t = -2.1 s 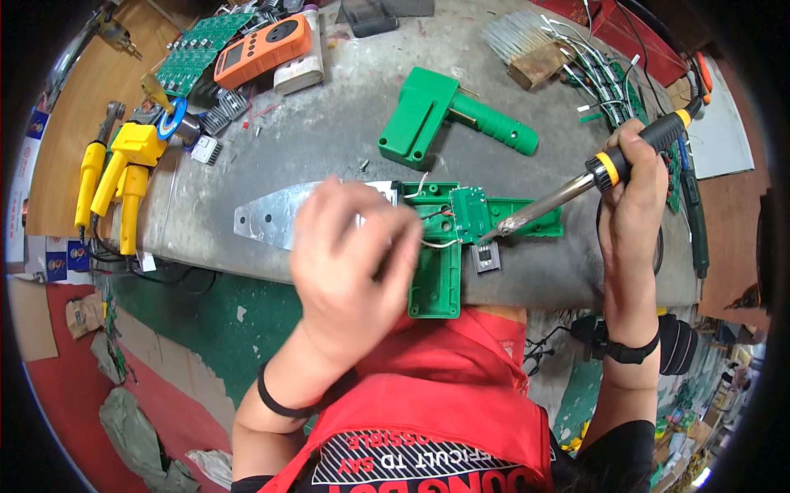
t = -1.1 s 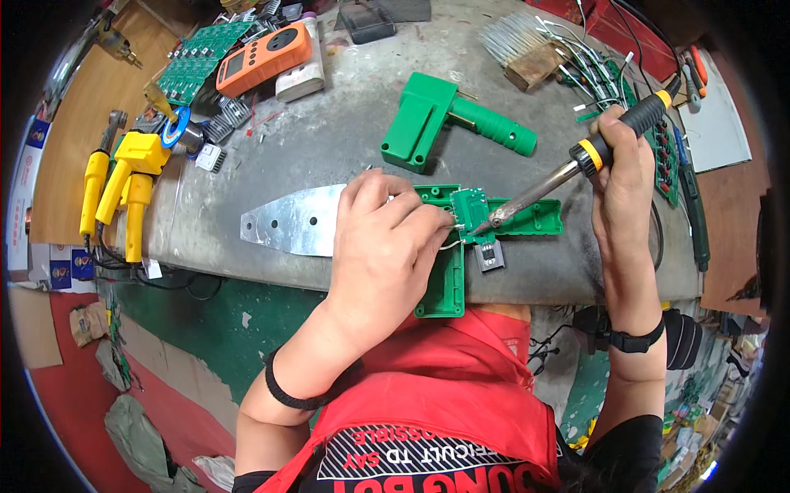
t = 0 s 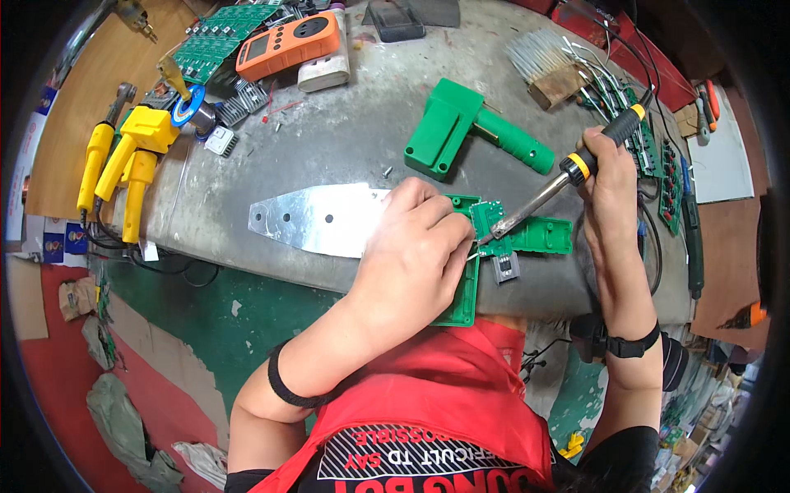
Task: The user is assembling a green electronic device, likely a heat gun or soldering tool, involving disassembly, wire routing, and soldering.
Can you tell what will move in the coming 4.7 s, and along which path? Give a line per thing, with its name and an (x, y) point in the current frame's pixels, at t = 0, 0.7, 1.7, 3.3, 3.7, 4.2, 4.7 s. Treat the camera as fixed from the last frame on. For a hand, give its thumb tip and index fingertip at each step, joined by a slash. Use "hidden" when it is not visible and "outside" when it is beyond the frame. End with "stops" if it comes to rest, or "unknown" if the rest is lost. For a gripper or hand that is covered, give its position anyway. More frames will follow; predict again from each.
black and yellow soldering iron: (578, 166) (574, 160) (572, 153) (600, 156) (604, 160) (613, 165) (626, 88)
open green tool housing with metal plate: (454, 216) (456, 214) (456, 216) (458, 219) (460, 219) (463, 215) (469, 209)
right hand: (589, 125)/(585, 141) (584, 116)/(579, 134) (580, 106)/(578, 122) (611, 114)/(606, 127) (616, 120)/(610, 127) (628, 123)/(618, 130) (656, 70)/(638, 73)

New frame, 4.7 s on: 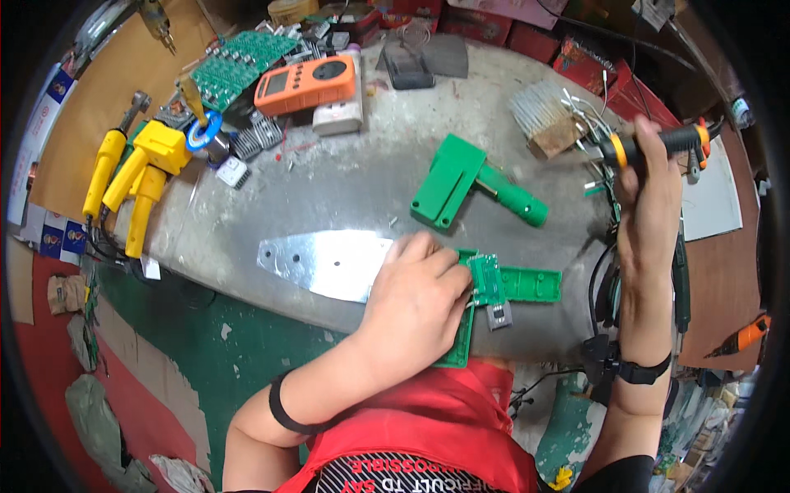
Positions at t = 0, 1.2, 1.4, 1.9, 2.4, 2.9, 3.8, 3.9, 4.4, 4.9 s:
black and yellow soldering iron: (618, 150) (426, 55) stops
open green tool housing with metal plate: (467, 265) (462, 273) (457, 272) (458, 271) (407, 273) (322, 263) (329, 226) stops
black power cord: (596, 274) (596, 274) (596, 274) (596, 274) (596, 274) (596, 274) (705, 245) (678, 255) (482, 253) (527, 228)
left hand: (461, 295)/(460, 288) (453, 295)/(458, 287) (451, 293)/(458, 287) (449, 292)/(454, 286) (385, 328)/(387, 240) (275, 289)/(299, 229) (312, 288)/(335, 260) (418, 319)/(443, 284) (425, 269)/(452, 256) (448, 289)/(440, 270)
right hand: (648, 130)/(632, 133) (487, 335)/(484, 260) (484, 329)/(483, 264) (485, 332)/(485, 263) (534, 345)/(559, 284) (660, 293)/(660, 286) (704, 172)/(704, 171) (664, 233)/(675, 219) (468, 311)/(469, 294) (474, 279)/(449, 220)

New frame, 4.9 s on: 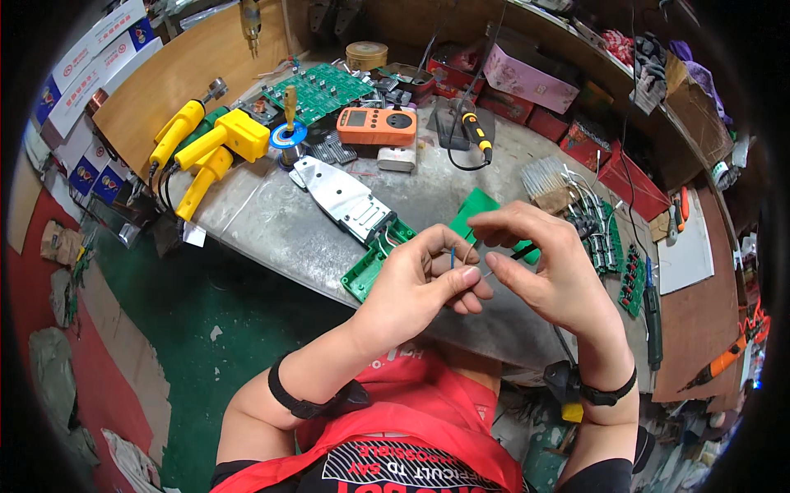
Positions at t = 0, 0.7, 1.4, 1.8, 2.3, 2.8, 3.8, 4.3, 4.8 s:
black power cord: (525, 251) (494, 259) (536, 185) (537, 277) (502, 194) (510, 199) (489, 237) (419, 285) (527, 325)
left hand: (477, 269)/(471, 261) (465, 263)/(469, 266) (470, 256)/(468, 259) (450, 232)/(466, 254) (453, 247)/(458, 261) (464, 255)/(465, 267) (441, 236)/(446, 255) (409, 243)/(411, 262) (438, 251)/(437, 260)
right hand: (494, 261)/(484, 224) (481, 258)/(485, 255) (469, 233)/(475, 222) (469, 220)/(471, 230) (466, 249)/(476, 251) (494, 231)/(491, 247) (466, 244)/(460, 228) (429, 257)/(433, 241) (483, 226)/(477, 239)

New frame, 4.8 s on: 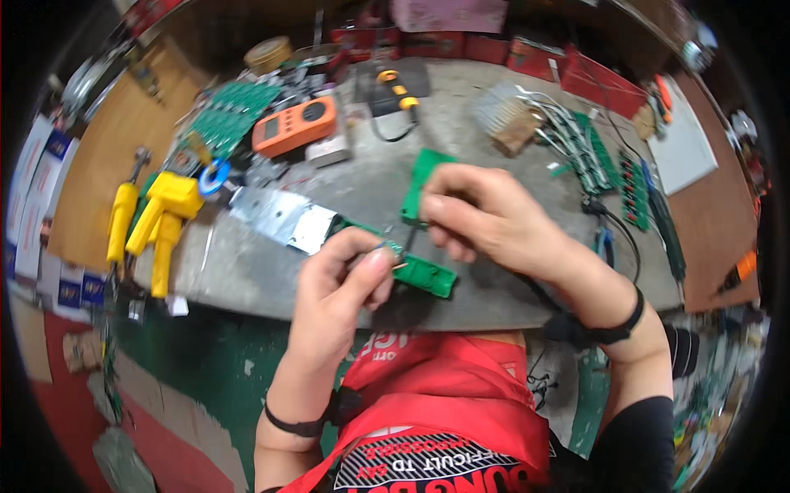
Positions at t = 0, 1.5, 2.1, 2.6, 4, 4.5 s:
black and yellow soldering iron: (391, 81) (391, 81) (391, 81) (391, 81) hidden (558, 90)
black power cord: (525, 281) (461, 198) (425, 207) (400, 196) (450, 217) (450, 217)
thin solder wire: hidden hidden hidden hidden (205, 347) (205, 330)
left hand: (382, 255)/(388, 261) (410, 277)/(402, 279) (342, 222)/(353, 227) (337, 222)/(339, 223) (201, 353)/(195, 342) (252, 316)/(248, 296)
right hand: (425, 205)/(426, 220) (488, 214)/(497, 199) (394, 226)/(401, 210) (348, 215)/(343, 200) unknown

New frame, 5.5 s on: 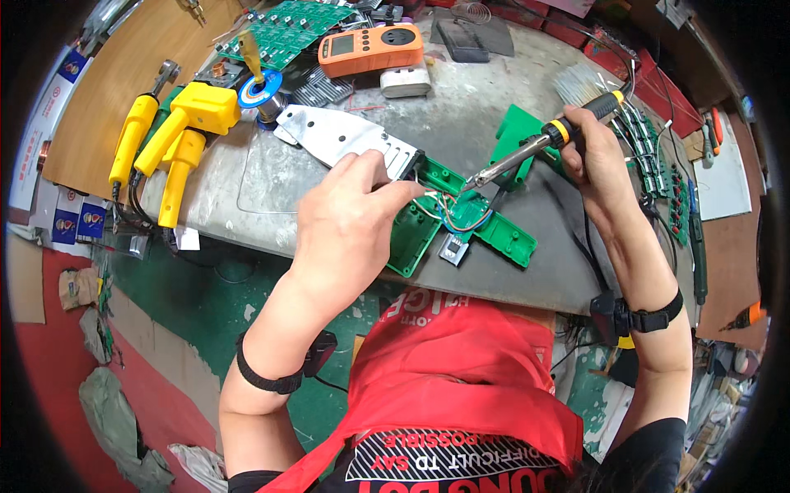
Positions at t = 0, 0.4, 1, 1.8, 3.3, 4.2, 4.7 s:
black and yellow soldering iron: (558, 133) (538, 135) (539, 137) (555, 135) (579, 128) (608, 100) (560, 123)
black power cord: (583, 222) (583, 222) (583, 222) (583, 222) (583, 222) (571, 162) (564, 252)
thin solder wire: (244, 207) (251, 206) (259, 207) (241, 213) (233, 241) stops
left hand: (391, 204)/(411, 192) (400, 193)/(422, 186) (406, 196)/(426, 188) (389, 206)/(397, 198) (404, 237)/(395, 230) (480, 214)/(484, 198) (439, 300)/(449, 281)
right hand: (571, 107)/(565, 131) (548, 108)/(546, 136) (548, 111)/(548, 139) (566, 111)/(562, 131) (591, 103)/(587, 124) (619, 89)/(608, 98) (578, 108)/(557, 126)

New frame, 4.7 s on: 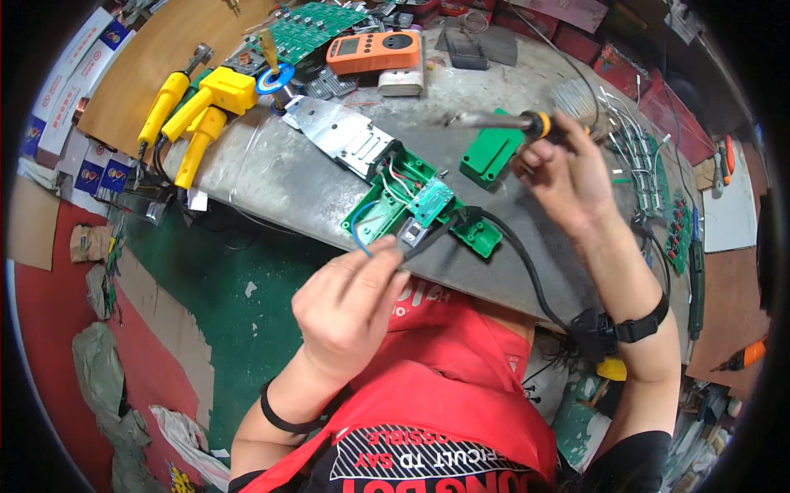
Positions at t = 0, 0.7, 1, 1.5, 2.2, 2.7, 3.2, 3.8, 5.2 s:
black and yellow soldering iron: (536, 124) (486, 187) (558, 149) (554, 181) (564, 160) (554, 185) (550, 208) (540, 213) (533, 218)
black power cord: (516, 243) (396, 303) (381, 338) (408, 302) (478, 326) (422, 321) (411, 257) stops
left hand: (390, 273)/(397, 254) (273, 233)/(286, 221) (340, 247)/(332, 250) (389, 265)/(383, 260) (467, 305)/(490, 299) (400, 251)/(404, 252) (413, 259)/(404, 276) stops
right hand: (559, 112)/(536, 128) (518, 178)/(489, 185) (585, 146)/(560, 152) (576, 167)/(559, 183) (583, 152)/(561, 158) (577, 172)/(561, 185) (571, 190)/(554, 200) (563, 191)/(549, 202) (559, 194)/(548, 210)

